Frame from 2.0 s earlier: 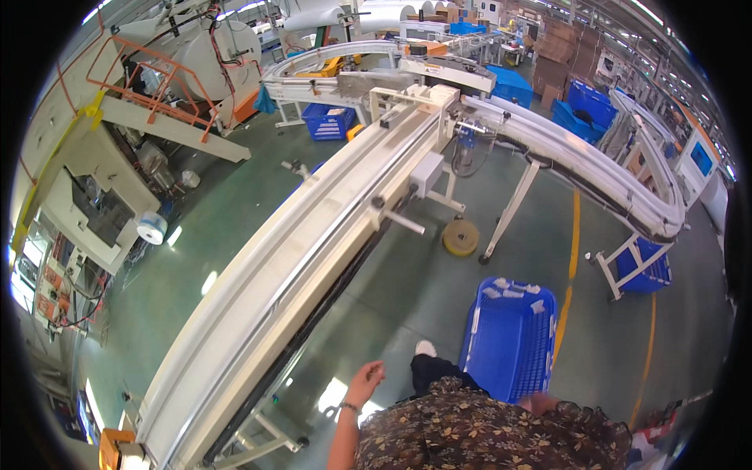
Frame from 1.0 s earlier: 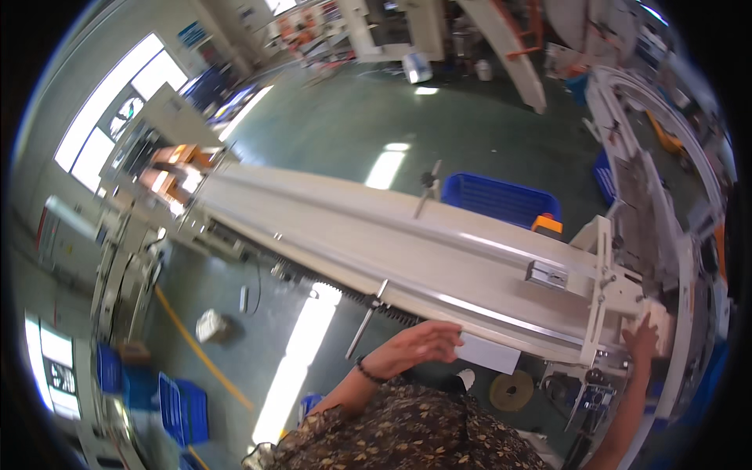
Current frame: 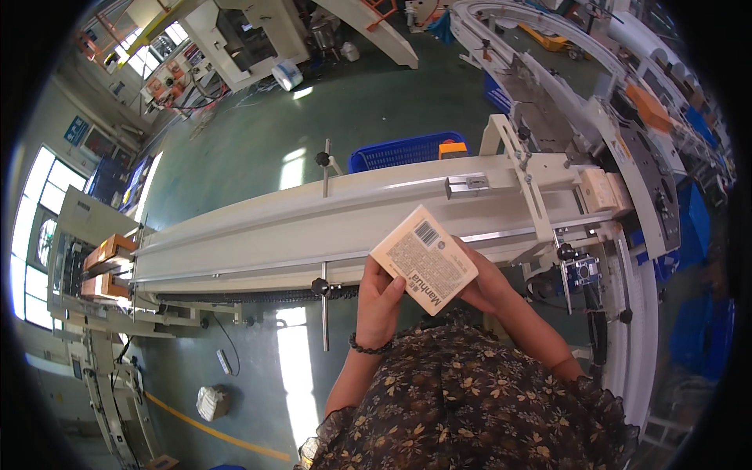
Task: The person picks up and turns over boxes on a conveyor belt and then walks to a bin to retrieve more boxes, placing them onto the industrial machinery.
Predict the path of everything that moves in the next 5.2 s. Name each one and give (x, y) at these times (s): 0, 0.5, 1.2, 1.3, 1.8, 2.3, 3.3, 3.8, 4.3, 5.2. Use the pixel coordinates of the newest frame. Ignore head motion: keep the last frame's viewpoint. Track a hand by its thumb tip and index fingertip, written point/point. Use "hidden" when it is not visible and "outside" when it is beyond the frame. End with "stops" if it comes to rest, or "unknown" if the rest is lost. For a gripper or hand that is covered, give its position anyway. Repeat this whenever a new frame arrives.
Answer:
peach tissue pack: (424, 260) (409, 279) (390, 304) (390, 306) (406, 308) (411, 312) (416, 305) (404, 312) (408, 312) (421, 303)
left hand: (399, 274)/(392, 242) (384, 286)/(383, 257) (358, 276)/(380, 252) (360, 277)/(382, 252) (385, 276)/(405, 259) (387, 279)/(410, 263) (365, 271)/(394, 263) (404, 339)/(387, 287) (406, 327)/(404, 312) (389, 337)/(380, 316)
right hand: (462, 244)/(434, 237) (453, 271)/(434, 256) (415, 329)/(415, 285) (414, 332)/(414, 286) (423, 320)/(440, 281) (455, 300)/(447, 283) (423, 337)/(452, 280) (445, 317)/(424, 302) (447, 314)/(426, 301) (432, 316)/(464, 283)

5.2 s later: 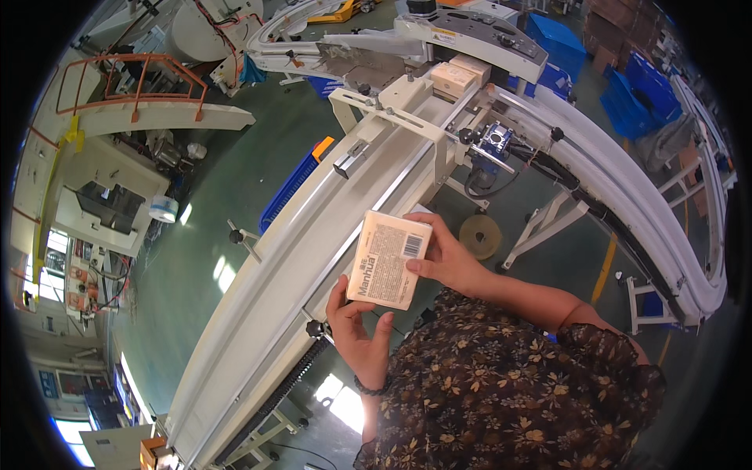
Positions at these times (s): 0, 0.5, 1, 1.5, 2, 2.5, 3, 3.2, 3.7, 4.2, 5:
peach tissue pack: (389, 260) (396, 259) (427, 200) (472, 211) (445, 218) (432, 213) (433, 242) (433, 247) (441, 240) (522, 189) (555, 155)
peach tissue pack: (452, 79) (452, 79) (452, 79) (452, 79) (438, 86) (504, 68) (541, 142) (535, 171) (545, 170) (585, 169) (574, 188)
left hand: (394, 311)/(371, 302) (396, 302)/(357, 285) (426, 224)/(385, 210) (443, 203)/(444, 205) (409, 228)/(423, 206) (396, 207)/(421, 195) (397, 226)/(434, 219) (395, 233)/(436, 226) (400, 224)/(438, 218) (478, 165)/(512, 171) (536, 145)/(537, 146)
right hand: (409, 264)/(410, 221) (415, 285)/(430, 229) (469, 233)/(454, 188) (494, 142)/(483, 119) (440, 101)/(434, 80) (491, 99)/(525, 48) (573, 138)/(530, 123) (571, 163)/(525, 147) (580, 175)/(535, 166) (607, 177)/(584, 161) (592, 183)/(571, 181)

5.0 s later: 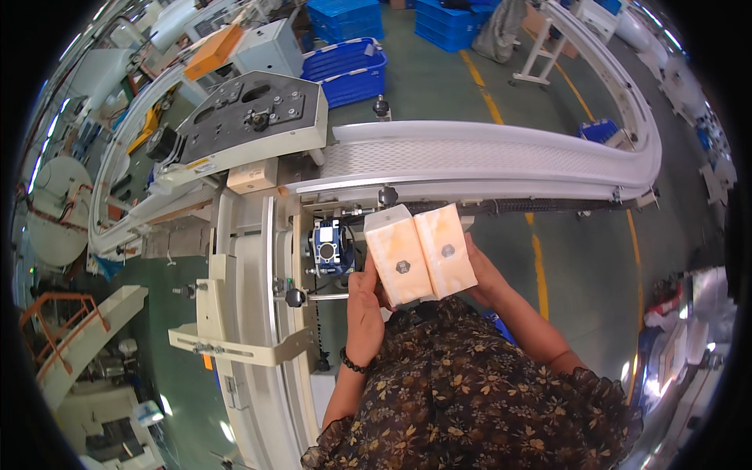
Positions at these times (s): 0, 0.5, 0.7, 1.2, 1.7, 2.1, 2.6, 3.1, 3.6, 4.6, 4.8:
peach tissue pack: (398, 258) (400, 277) (432, 266) (513, 236) (502, 230) (464, 238) (492, 229) (555, 198) (547, 180) (518, 150) (553, 135)
peach tissue pack: (445, 250) (446, 266) (471, 255) (547, 233) (550, 224) (510, 235) (525, 227) (588, 199) (571, 183) (561, 156) (624, 143)
left hand: (366, 289)/(372, 251) (371, 300)/(382, 272) (437, 292)/(410, 263) (497, 211)/(489, 212) (469, 208)/(484, 203) (468, 240)/(442, 207) (484, 240)/(478, 200) (560, 201)/(532, 166) (559, 206)/(525, 159) (524, 167)/(493, 130) (554, 150)/(531, 135)
right hand: (465, 233)/(438, 232) (468, 251)/(445, 248) (492, 237)/(467, 230) (560, 229)/(549, 202) (567, 226)/(558, 205) (525, 238)/(524, 214) (514, 235)/(531, 205) (586, 187)/(584, 189) (563, 214)/(576, 178) (562, 170)/(555, 132) (575, 167)/(572, 136)

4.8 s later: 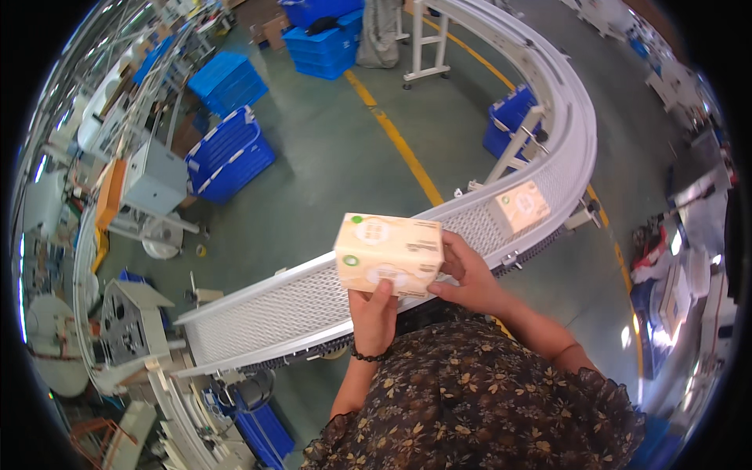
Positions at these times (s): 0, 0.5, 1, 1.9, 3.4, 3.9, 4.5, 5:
peach tissue pack: (389, 254) (434, 248) (433, 241) (394, 280) (539, 164) (541, 157) hidden hidden
left hand: (388, 283)/(369, 251) (403, 266)/(409, 250) (413, 267)/(390, 238) (372, 294)/(353, 266) (537, 177)/(535, 156) (538, 170)/(531, 145) (555, 162)/(556, 148) (553, 152)/(549, 145)
right hand: (428, 292)/(426, 232) (449, 289)/(466, 220) (457, 267)/(459, 245) (431, 260)/(426, 257) (588, 326)/(587, 323) (624, 275)/(621, 273) (632, 260)/(628, 257) (638, 269)/(634, 264)

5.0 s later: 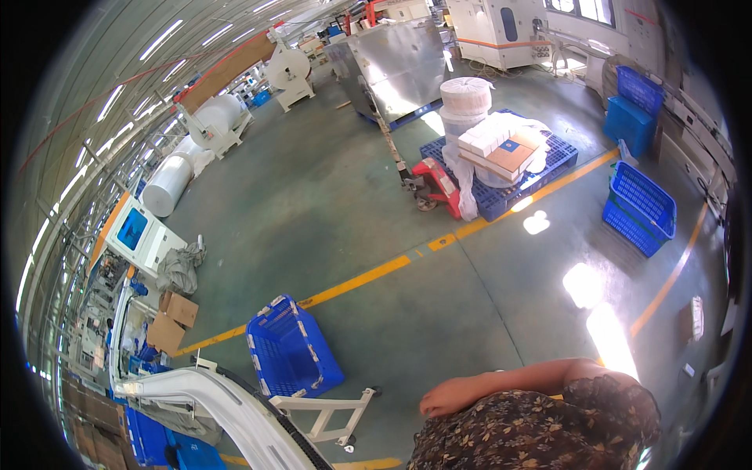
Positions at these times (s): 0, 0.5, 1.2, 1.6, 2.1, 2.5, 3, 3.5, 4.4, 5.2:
left hand: outside outside (281, 452)/(271, 456) (263, 449)/(255, 455) (244, 428)/(235, 439) (360, 305)/(353, 303) (491, 268)/(486, 271) (527, 192)/(524, 199) (575, 120)/(572, 123) (575, 93)/(573, 96)
right hand: (433, 417)/(426, 414) (428, 419)/(425, 416) (406, 422)/(405, 421) (413, 413)/(413, 411) (440, 384)/(436, 380) (496, 320)/(489, 316) (570, 203)/(566, 201) (626, 293)/(626, 296) (632, 132)/(633, 135) (614, 98)/(615, 101)

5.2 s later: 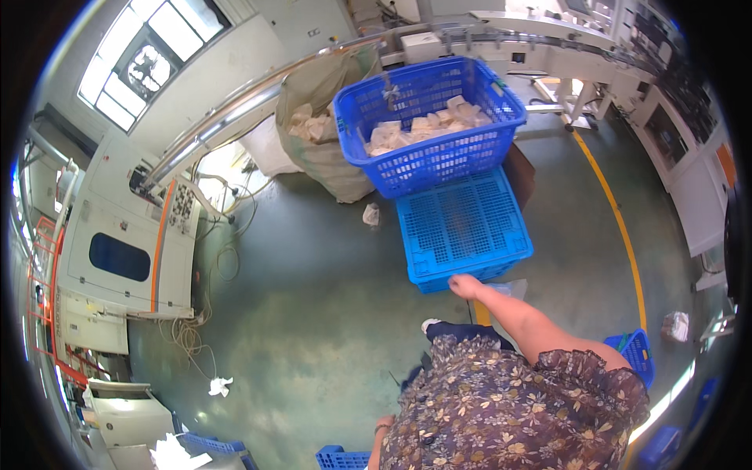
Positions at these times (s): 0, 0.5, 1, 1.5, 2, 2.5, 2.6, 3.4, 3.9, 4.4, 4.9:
tissue pack with loose plastic wrapper: hidden hidden hidden hidden (268, 86) (247, 120) (250, 116) (300, 66) (294, 67) (295, 74) (306, 82)
left hand: (396, 410)/(397, 410) (338, 338)/(344, 340) (255, 176)/(257, 175) (324, 120)/(327, 118) (267, 88)/(266, 90) (243, 116)/(248, 125) (246, 113)/(250, 119) (312, 64)/(322, 67) (293, 60)/(297, 69) (294, 63)/(300, 71) (300, 56)/(303, 65)
right hand: (448, 287)/(450, 285) (353, 240)/(352, 239) (406, 144)/(407, 140) (409, 135)/(414, 132) (274, 80)/(278, 78) (243, 111)/(245, 110) (248, 107)/(250, 107) (291, 47)/(298, 48) (315, 44)/(319, 48) (309, 59)/(311, 64) (321, 76)/(323, 81)

